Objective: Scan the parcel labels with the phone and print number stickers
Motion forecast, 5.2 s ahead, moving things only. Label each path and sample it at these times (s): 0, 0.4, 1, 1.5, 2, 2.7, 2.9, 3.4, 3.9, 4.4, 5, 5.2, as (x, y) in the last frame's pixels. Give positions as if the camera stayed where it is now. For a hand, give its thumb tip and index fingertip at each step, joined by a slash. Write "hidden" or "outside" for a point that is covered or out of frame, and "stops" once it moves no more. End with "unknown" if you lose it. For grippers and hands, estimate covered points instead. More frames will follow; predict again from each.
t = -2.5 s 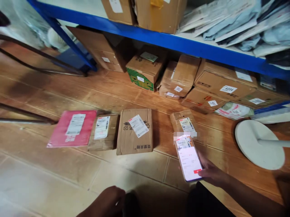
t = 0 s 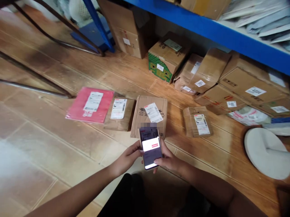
smartphone: (151, 146) (149, 147) (152, 136) (153, 131) (153, 131) (152, 133) (152, 134) (145, 137) (101, 160) (98, 129) (96, 125) (95, 125)
left hand: (145, 151)/(150, 148) (146, 149)/(148, 146) (149, 142)/(153, 134) (150, 140)/(154, 130) (150, 141)/(154, 130) (149, 145)/(153, 132) (148, 146)/(153, 131) (141, 148)/(146, 134) (87, 171)/(101, 154) (81, 136)/(96, 122) (77, 132)/(94, 119) (76, 132)/(94, 119)
right hand: (153, 163)/(151, 142) (151, 163)/(151, 139) (156, 136)/(155, 129) (160, 128)/(155, 124) (161, 129)/(155, 125) (156, 148)/(154, 126) (156, 148)/(154, 126) (150, 149)/(146, 131) (103, 162)/(105, 151) (104, 127)/(109, 121) (103, 123)/(109, 117) (103, 123)/(108, 117)

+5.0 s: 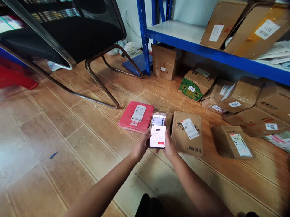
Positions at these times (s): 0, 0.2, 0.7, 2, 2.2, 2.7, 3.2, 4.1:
smartphone: (158, 131) (159, 131) (162, 138) (131, 123) (131, 124) (132, 124) (132, 125) (148, 128)
left hand: (153, 134)/(158, 125) (154, 134)/(158, 126) (155, 143)/(159, 132) (125, 124)/(131, 118) (125, 123)/(130, 121) (126, 124)/(129, 122) (125, 124)/(129, 121) (140, 128)/(146, 125)
right hand: (165, 129)/(161, 125) (165, 130)/(161, 126) (164, 152)/(164, 131) unknown

